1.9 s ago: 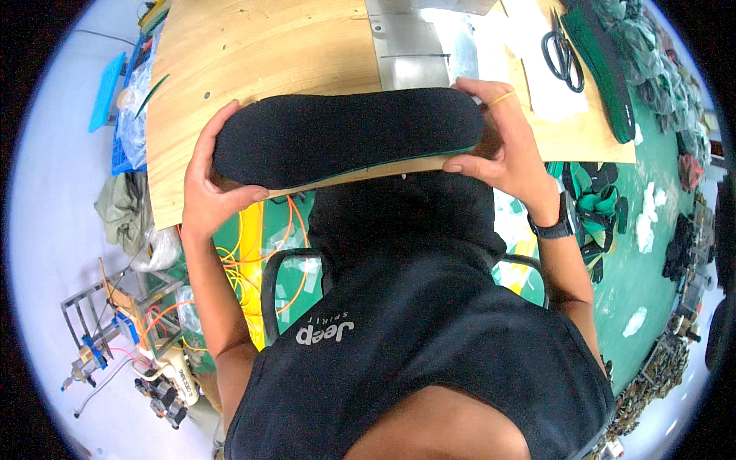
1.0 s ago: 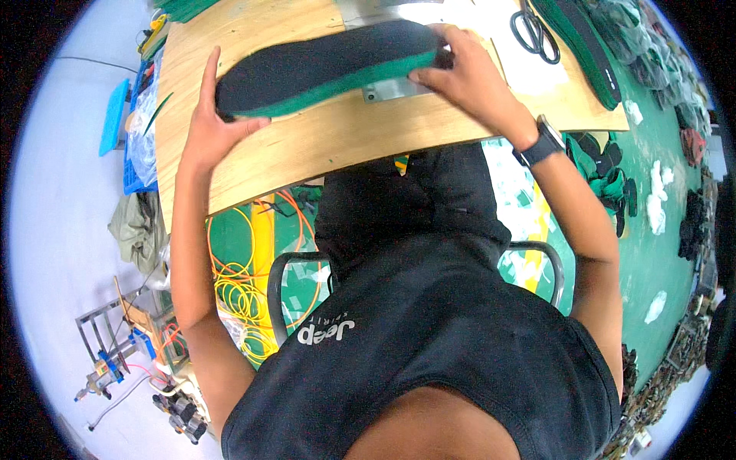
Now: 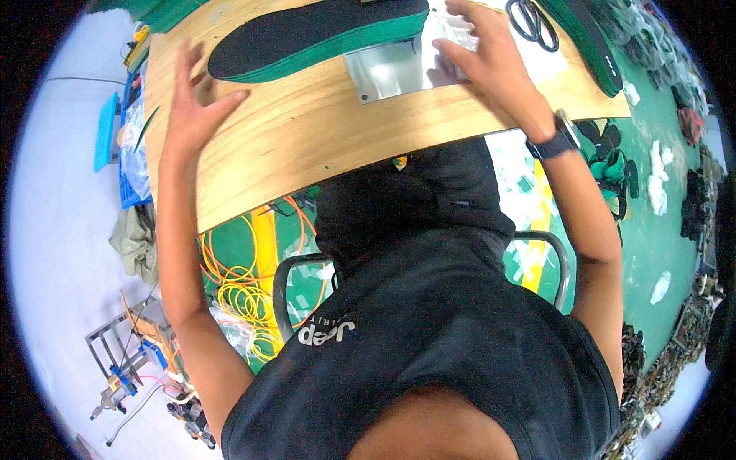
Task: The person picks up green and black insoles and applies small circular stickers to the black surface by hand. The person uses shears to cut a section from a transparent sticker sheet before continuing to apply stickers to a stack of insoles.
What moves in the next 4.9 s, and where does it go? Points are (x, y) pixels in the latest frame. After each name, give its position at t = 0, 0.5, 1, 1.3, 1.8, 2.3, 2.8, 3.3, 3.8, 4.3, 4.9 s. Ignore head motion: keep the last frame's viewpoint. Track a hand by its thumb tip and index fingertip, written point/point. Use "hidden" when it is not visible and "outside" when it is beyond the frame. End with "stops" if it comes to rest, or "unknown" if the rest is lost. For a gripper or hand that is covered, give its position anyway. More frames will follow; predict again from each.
stack of black and green insoles: (315, 38) (315, 38) (315, 38) (315, 38) (315, 38) (315, 38) (315, 38) (315, 38) (315, 38) (325, 30) (330, 32)
short transparent sticker sheet: hidden hidden (419, 118) (420, 120) (414, 119) (415, 141) (406, 155) (415, 139) (426, 120) (418, 51) (414, 32)
black shears: (529, 17) (529, 17) (525, 23) (563, 32) (522, 155) (500, 147) (507, 173) (548, 41) (542, 31) stops
left hand: (239, 79)/(196, 35) (421, 73)/(434, 92) (437, 90)/(439, 89) (432, 86)/(436, 87) (421, 85)/(427, 93) (434, 105)/(433, 109) (426, 121)/(422, 121) (500, 150)/(499, 139) (404, 81)/(428, 74) (335, 24)/outside (351, 42)/(332, 4)
right hand: (446, 43)/(457, 11) (474, 79)/(483, 72) (533, 12)/(554, 21) (547, 11)/(556, 16) (540, 206)/(504, 140) (517, 213)/(489, 135) (504, 212)/(504, 160) (550, 44)/(558, 27) (434, 124)/(433, 128) (427, 37)/(428, 60) (421, 20)/(425, 42)

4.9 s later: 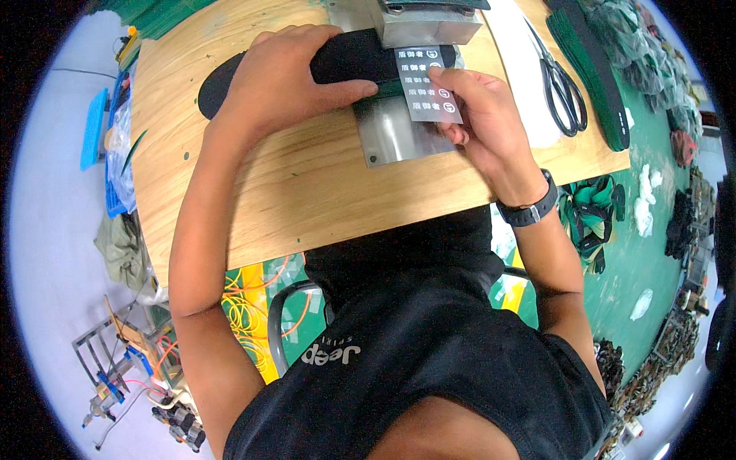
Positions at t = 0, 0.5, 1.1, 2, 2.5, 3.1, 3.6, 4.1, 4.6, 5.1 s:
short transparent sticker sheet: (428, 84) (428, 83) (422, 79) (426, 76) (419, 77) (496, 68) (415, 71) (417, 75) (433, 67) (420, 66)
left hand: (355, 85)/(336, 35) (355, 85)/(341, 31) (345, 80)/(335, 53) (298, 51)/(305, 41) (317, 54)/(319, 35) (353, 80)/(339, 26) (291, 35)/(286, 50) (318, 53)/(311, 44) (347, 86)/(342, 33) (284, 38)/(289, 36)
right hand: (437, 71)/(438, 97) (439, 69)/(439, 93) (441, 74)/(438, 98) (447, 79)/(446, 104) (438, 72)/(441, 97) (512, 85)/(498, 91) (442, 80)/(443, 101) (439, 74)/(438, 95) (464, 76)/(455, 90) (450, 75)/(448, 94)

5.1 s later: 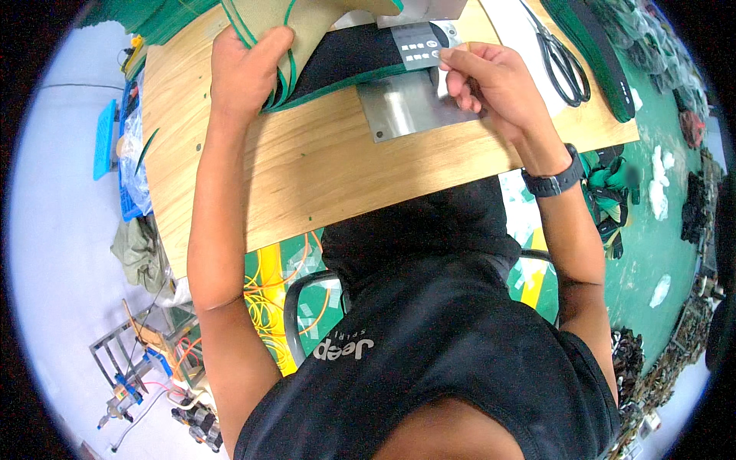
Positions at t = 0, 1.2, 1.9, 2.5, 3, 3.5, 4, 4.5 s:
stack of black and green insoles: (324, 53) (335, 55) (333, 54) (332, 48) (337, 49) (334, 51) (312, 52) (309, 54)
short transparent sticker sheet: (417, 46) hidden (415, 46) (415, 43) (414, 41) (414, 39) (524, 32) (410, 45)
left hand: (284, 29)/(289, 28) (335, 23)/(320, 23) (359, 74)/(341, 19) (357, 70)/(333, 36) (357, 71)/(334, 32) (361, 74)/(341, 21) (291, 32)/(290, 34) (281, 31)/(286, 30)
right hand: (447, 52)/(448, 70) (467, 64)/(467, 49) (434, 75)/(444, 63) (476, 115)/(474, 97) (481, 92)/(478, 68) (438, 58)/(438, 47) (549, 39)/(551, 34) (426, 72)/(435, 65)

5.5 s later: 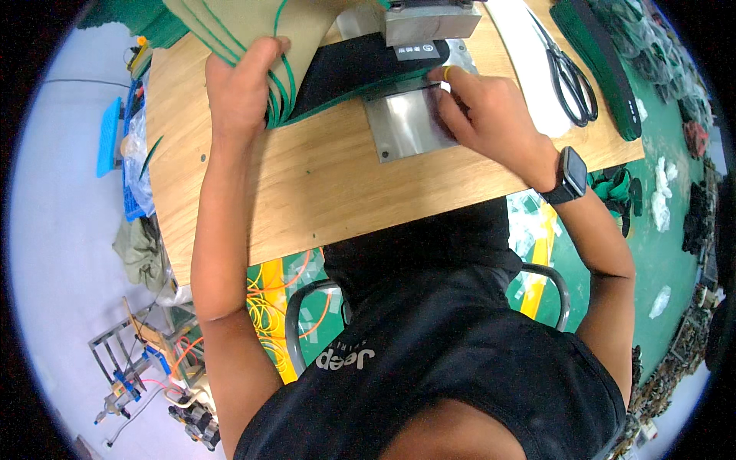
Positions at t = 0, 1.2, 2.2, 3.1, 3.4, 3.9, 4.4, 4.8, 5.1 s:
black shears: (566, 74) (566, 74) (566, 74) (562, 69) (556, 60) (560, 178) (481, 200) (486, 206) (488, 210)
long transparent sticker strip: hidden hidden (502, 234) (448, 200) (418, 202) (398, 216) (365, 237) (377, 244) (381, 247)
left hand: (274, 40)/(278, 37) (151, 62)/(159, 7) (500, 242)/(514, 129) (420, 92)/(440, 91) (371, 88)/(388, 82) (366, 88)/(378, 87) (376, 141)/(379, 139) (405, 159)/(410, 150) (410, 165)/(415, 156)
right hand: (443, 97)/(443, 84) outside (494, 287)/(505, 268) (569, 83)/(578, 68) (568, 71)/(571, 53) (549, 195)/(533, 144) (483, 270)/(465, 176) (493, 275)/(467, 186) (495, 275)/(470, 197)

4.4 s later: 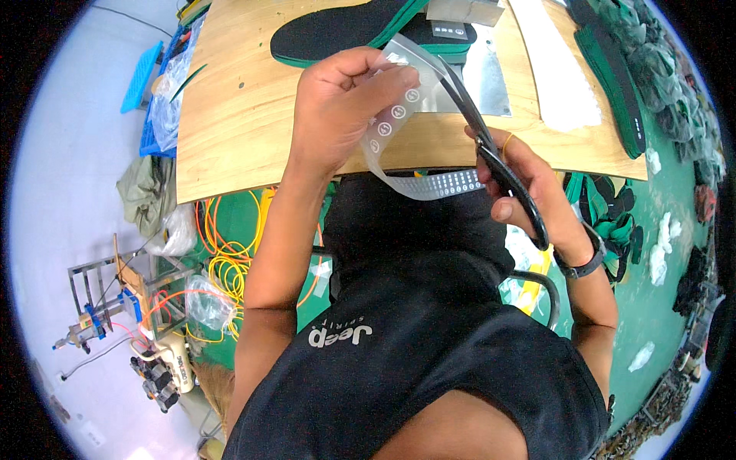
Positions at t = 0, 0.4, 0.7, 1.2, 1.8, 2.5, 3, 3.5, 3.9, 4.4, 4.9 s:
stack of black and green insoles: (370, 28) (370, 28) (370, 28) (370, 28) (370, 28) (370, 28) (386, 21) (383, 27) (360, 31) stops
black shears: (488, 149) (492, 152) (493, 158) (491, 174) (589, 148) (581, 96) stops
long transparent sticker strip: (377, 159) (387, 167) (390, 173) (402, 177) (419, 178) (472, 164) (466, 135) (459, 135) (438, 131) (450, 105) (450, 105)
left hand: (406, 75)/(408, 77) (427, 93)/(432, 91) (430, 101)/(435, 98) (431, 109)/(435, 119) (456, 113)/(455, 111) (477, 135)/(478, 116) (380, 51)/outside (382, 49)/outside (330, 15)/(331, 1) (353, 5)/(348, 9) (361, 9)/(347, 26)
right hand: (483, 216)/(475, 136) (493, 217)/(476, 142) (495, 220)/(477, 154) (500, 242)/(476, 161) (562, 157)/(579, 132) (479, 163)/(477, 155) (483, 132)/(475, 140) (475, 137)/(469, 144) (462, 147)/(463, 145) (462, 65)/(468, 88) (460, 60)/(472, 83)

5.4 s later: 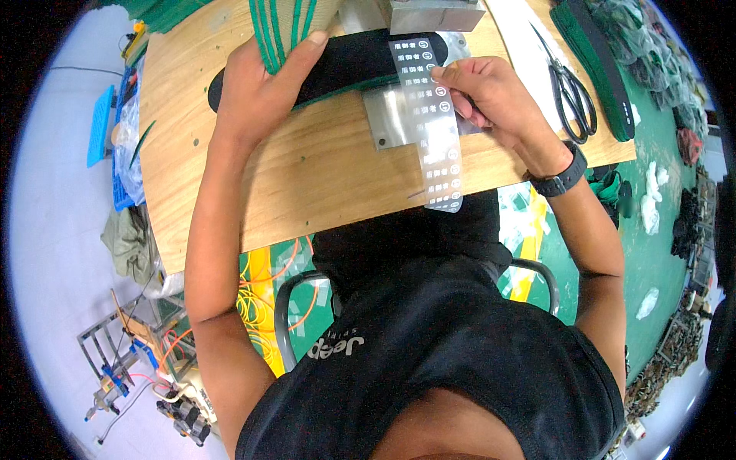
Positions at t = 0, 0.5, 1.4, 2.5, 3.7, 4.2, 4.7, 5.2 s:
stack of black and green insoles: (322, 60) (326, 59) (335, 54) (317, 62) (323, 61) (318, 65) (322, 69) (286, 89)
long transparent sticker strip: (431, 124) (434, 124) (432, 133) (434, 128) (438, 134) (466, 142) (500, 144) (369, 159)
left hand: (320, 37)/(303, 56) (327, 41)/(306, 57) (344, 75)/(336, 18) (291, 54)/(282, 50) (307, 60)/(297, 44) (301, 77)/(290, 65) (296, 85)/(286, 79) (269, 88)/(260, 88)
right hand: (437, 74)/(452, 100) (439, 73)/(454, 100) (444, 80)/(451, 104) (433, 71)/(451, 98) (436, 74)/(453, 100) (485, 99)/(480, 115) (536, 130)/(519, 130) (394, 144)/(403, 162)

